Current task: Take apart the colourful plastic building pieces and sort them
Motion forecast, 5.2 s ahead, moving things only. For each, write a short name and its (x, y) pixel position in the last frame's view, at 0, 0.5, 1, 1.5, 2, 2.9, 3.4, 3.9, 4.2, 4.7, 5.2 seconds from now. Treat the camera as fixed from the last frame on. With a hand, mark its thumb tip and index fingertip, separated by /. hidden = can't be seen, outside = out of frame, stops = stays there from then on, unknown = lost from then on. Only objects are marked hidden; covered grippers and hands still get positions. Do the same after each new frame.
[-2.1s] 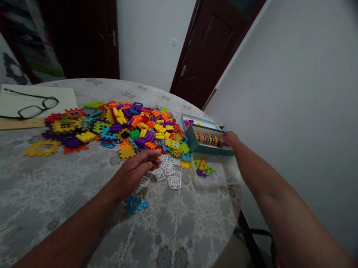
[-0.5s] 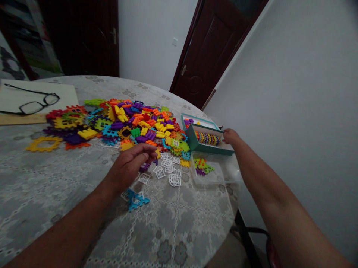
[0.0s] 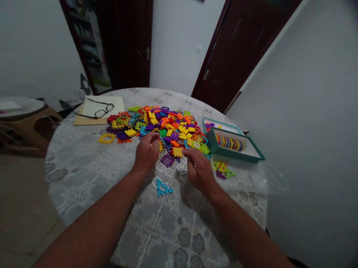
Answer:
blue triangle piece: (163, 188) (163, 188) (163, 188) (163, 188) (160, 186) (202, 173) (221, 167) stops
purple square gear piece: (168, 159) (168, 159) (172, 161) (170, 155) (168, 152) (170, 153) (173, 157) (179, 160) (176, 161) (179, 162) (180, 163)
yellow square gear piece: (177, 152) (177, 152) (177, 152) (177, 152) (177, 152) (177, 152) (177, 152) (179, 152) (180, 159) (185, 162) (183, 162)
left hand: (156, 142)/(160, 136) (157, 146)/(161, 138) (171, 165)/(171, 158) (167, 152)/(167, 154) (163, 152)/(166, 149) (165, 152)/(171, 147) (171, 156)/(173, 155) (176, 159)/(177, 159) (176, 162)/(176, 162) (177, 165)/(177, 163) (177, 162)/(180, 160)
right hand: (190, 161)/(181, 155) (186, 166)/(179, 157) (186, 170)/(186, 169) (183, 171)/(183, 165) (163, 193)/(162, 187) (226, 156)/(223, 154) (183, 169)/(181, 163) (182, 166)/(179, 155) (182, 169)/(178, 163) (188, 164)/(186, 155) (184, 164)/(181, 160)

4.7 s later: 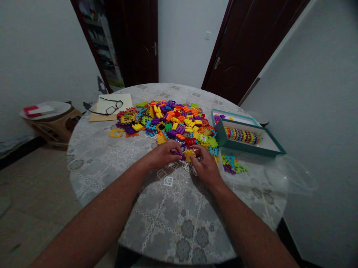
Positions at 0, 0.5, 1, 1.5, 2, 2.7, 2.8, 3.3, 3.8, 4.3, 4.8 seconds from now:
purple square gear piece: (181, 155) (182, 155) (184, 155) (186, 158) (186, 158) (186, 159) (185, 159) (188, 159) (185, 158) stops
yellow-orange square gear piece: (161, 138) (161, 138) (161, 138) (165, 141) (178, 151) (185, 153) (185, 153) (187, 154) (185, 154) stops
blue square gear piece: hidden hidden hidden hidden hidden (165, 140) (165, 141) (177, 151) (179, 152) (184, 154) (183, 153)
left hand: (181, 158)/(181, 156) (180, 155)/(184, 153) (180, 153)/(184, 149) (165, 146)/(165, 135) (176, 155)/(181, 153) (166, 144)/(172, 137) (165, 144)/(170, 139) (176, 150)/(179, 150) (175, 159)/(182, 159) (180, 162)/(189, 155) (180, 161)/(189, 150)
right hand: (192, 157)/(191, 148) (188, 157)/(185, 153) (187, 160)/(183, 155) (189, 160)/(185, 154) (189, 160)/(184, 155) (190, 159)/(187, 150) (189, 160)/(186, 150) (191, 160)/(189, 155) (189, 160)/(188, 154) (190, 162)/(185, 152) (188, 162)/(184, 153)

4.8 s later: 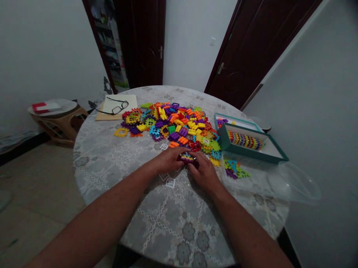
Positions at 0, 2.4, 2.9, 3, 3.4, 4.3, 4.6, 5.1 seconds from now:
orange ridged block: (174, 144) (177, 145) (175, 146) (175, 145) (176, 149) (178, 155) (177, 154) (178, 152)
left hand: (182, 163)/(192, 152) (174, 141)/(179, 140) (171, 144)/(177, 141) (171, 145)/(177, 142) (174, 152)/(176, 148) (178, 159)/(183, 154) (175, 158)/(181, 149) (177, 157)/(179, 155)
right hand: (191, 164)/(187, 154) (227, 144)/(224, 143) (225, 139)/(224, 138) (218, 143)/(216, 139) (184, 159)/(183, 152) (186, 161)/(185, 151) (187, 160)/(187, 147) (185, 159)/(185, 148)

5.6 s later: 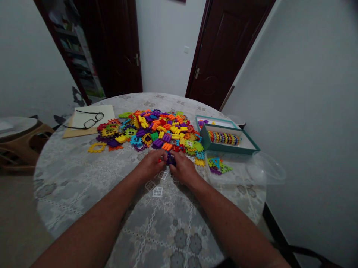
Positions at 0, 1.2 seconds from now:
purple triangle piece: (171, 159) (213, 163)
left hand: (165, 163)/(166, 163) (164, 164)/(168, 154)
right hand: (172, 165)/(170, 154) (216, 158)/(212, 149)

